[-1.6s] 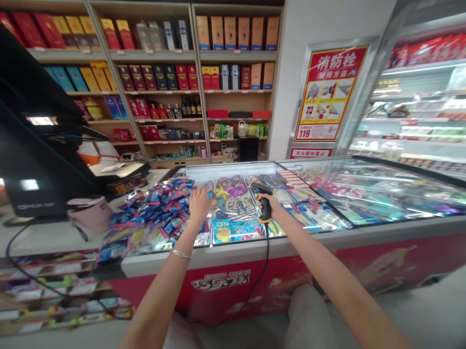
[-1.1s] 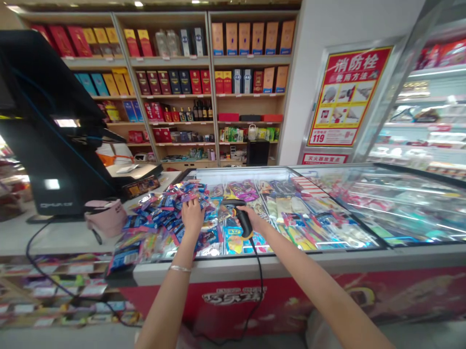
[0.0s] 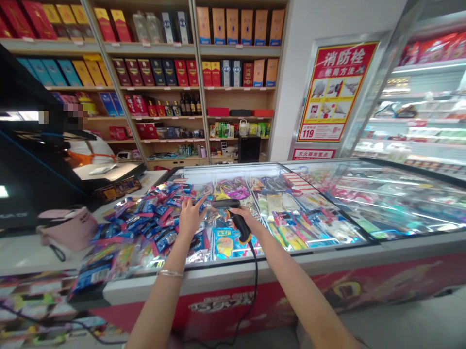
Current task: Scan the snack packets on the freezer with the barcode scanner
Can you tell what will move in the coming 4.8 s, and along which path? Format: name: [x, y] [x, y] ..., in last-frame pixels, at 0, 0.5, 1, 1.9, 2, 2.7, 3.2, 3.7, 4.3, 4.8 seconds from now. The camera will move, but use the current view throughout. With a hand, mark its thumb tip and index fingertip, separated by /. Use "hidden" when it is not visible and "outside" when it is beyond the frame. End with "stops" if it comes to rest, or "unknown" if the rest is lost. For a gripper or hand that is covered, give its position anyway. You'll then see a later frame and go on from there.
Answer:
black and orange barcode scanner: [236, 215] [236, 217] [237, 218] [249, 214] [261, 212] [350, 217] [352, 216] [354, 216] [299, 202] [238, 207]
blue and pink snack packet: [199, 206] [197, 207] [198, 207] [198, 203] [204, 200] [274, 215] [286, 213] [291, 219] stops
left hand: [205, 207]/[205, 197] [204, 207]/[204, 198] [203, 207]/[203, 198] [208, 203]/[206, 193] [215, 202]/[213, 192] [288, 224]/[292, 214] [302, 221]/[306, 210] [313, 224]/[308, 207] [206, 194]/[206, 186] [189, 203]/[183, 193]
right hand: [231, 210]/[228, 214] [229, 212]/[227, 214] [229, 213]/[228, 214] [242, 206]/[239, 208] [254, 205]/[250, 206] [346, 206]/[339, 209] [349, 208]/[344, 209] [349, 209]/[346, 210] [290, 194]/[289, 199] [230, 202]/[230, 206]

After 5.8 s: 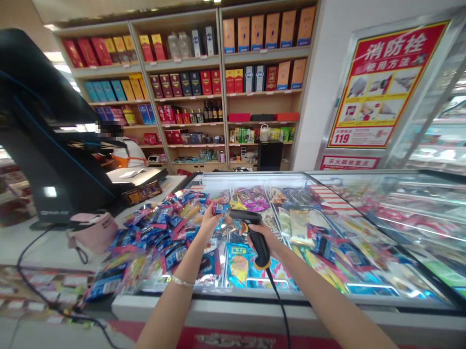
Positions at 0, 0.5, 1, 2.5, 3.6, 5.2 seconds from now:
black and orange barcode scanner: [256, 236] [257, 233] [257, 233] [450, 266] [439, 264] [255, 235]
blue and pink snack packet: [219, 208] [223, 211] [223, 212] [330, 226] [335, 232] [319, 231]
left hand: [224, 215]/[223, 199] [226, 218]/[230, 203] [226, 219]/[230, 204] [338, 238]/[341, 230] [336, 235]/[330, 226] [204, 220]/[209, 214]
right hand: [249, 225]/[244, 225] [249, 223]/[247, 227] [249, 224]/[247, 228] [440, 252]/[431, 252] [429, 248]/[417, 250] [248, 225]/[244, 232]

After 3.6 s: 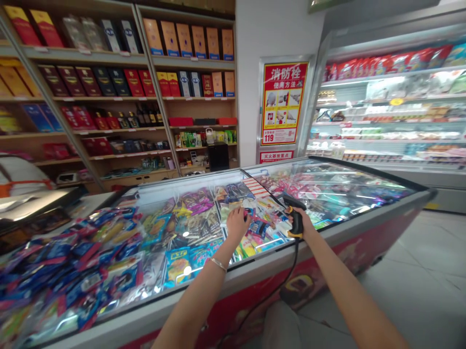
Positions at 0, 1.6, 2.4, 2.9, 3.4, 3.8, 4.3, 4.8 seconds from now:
black and orange barcode scanner: [296, 214] [180, 233] [190, 224] [184, 230] [185, 230] [182, 230] [181, 229] [185, 227]
blue and pink snack packet: [247, 212] [235, 214] stops
clear yellow snack packet: hidden [121, 229] [138, 226] [143, 226] [148, 221] [146, 221] [145, 220] [185, 217]
left hand: [248, 214]/[246, 209] [131, 236]/[139, 229] [139, 225]/[136, 220] [140, 219]/[140, 220] [154, 225]/[148, 216] [151, 221]/[145, 213] [152, 221]/[144, 213] unknown
right hand: [292, 207]/[289, 209] [172, 226]/[171, 234] [179, 222]/[180, 224] [172, 232]/[176, 234] [173, 232]/[176, 231] [172, 238]/[175, 235] [172, 236]/[175, 234] [174, 231]/[178, 230]

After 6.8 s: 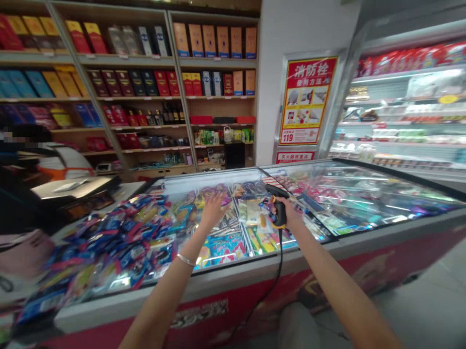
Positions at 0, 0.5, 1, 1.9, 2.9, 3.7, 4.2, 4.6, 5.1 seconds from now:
black and orange barcode scanner: [280, 205] [209, 218] [205, 227] [211, 221] [211, 222] [300, 218] [313, 212] [312, 213] [302, 209]
blue and pink snack packet: hidden [163, 217] [160, 225] [176, 214] [178, 220] [245, 214] [267, 204] [268, 206] [259, 213]
left hand: [228, 207]/[226, 194] [167, 218]/[164, 217] [167, 237]/[162, 231] [182, 209]/[181, 204] [182, 214]/[184, 213] [255, 222]/[248, 209] [272, 216]/[267, 202] [273, 221]/[270, 208] [247, 206]/[245, 194]
right hand: [275, 198]/[272, 201] [205, 212]/[203, 218] [199, 220]/[197, 224] [203, 218]/[202, 222] [202, 223]/[203, 224] [294, 210]/[291, 213] [310, 205]/[307, 207] [308, 206]/[305, 209] [294, 200]/[292, 201]

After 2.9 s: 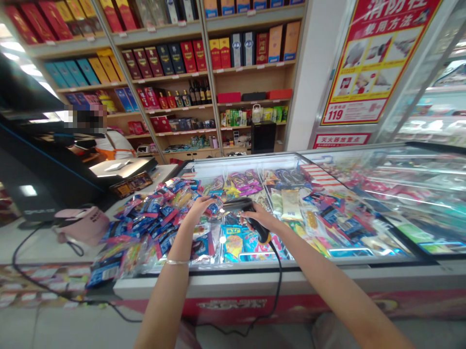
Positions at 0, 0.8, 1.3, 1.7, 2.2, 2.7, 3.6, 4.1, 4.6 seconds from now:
black and orange barcode scanner: [250, 215] [377, 225] [396, 217] [393, 219] [384, 214] [277, 207] [253, 220] stops
blue and pink snack packet: [212, 207] [289, 208] [316, 199] [316, 201] [312, 211] stops
left hand: [216, 201]/[217, 200] [306, 222]/[293, 202] [326, 214]/[318, 197] [326, 220]/[321, 204] [295, 200]/[291, 185] [205, 197]/[208, 193] [215, 207]/[208, 208] [223, 198]/[219, 194] unknown
right hand: [241, 215]/[241, 216] [369, 213]/[362, 216] [391, 208]/[384, 210] [387, 209]/[380, 211] [372, 200]/[366, 201] [268, 199]/[267, 201] [244, 212]/[244, 219] [242, 214]/[243, 217] [241, 215]/[246, 221]

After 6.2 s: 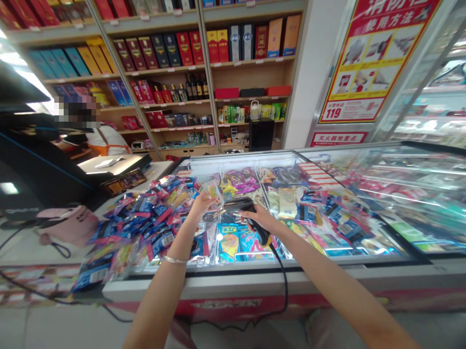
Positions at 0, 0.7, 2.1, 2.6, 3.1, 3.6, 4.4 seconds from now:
black and orange barcode scanner: [251, 216] [379, 220] [402, 223] [311, 201] [241, 215] [244, 215] [246, 212]
clear yellow snack packet: [212, 193] [292, 200] [315, 206] hidden hidden hidden hidden
left hand: [220, 196]/[215, 195] [295, 202]/[289, 194] [327, 219]/[321, 201] [220, 186]/[219, 178] [174, 194]/[175, 192] [174, 197]/[173, 194] [186, 204]/[184, 199]
right hand: [238, 212]/[241, 217] [372, 206]/[365, 211] [397, 213]/[389, 215] [306, 191]/[301, 193] [234, 205]/[232, 210] [238, 206]/[235, 211] [240, 203]/[236, 209]

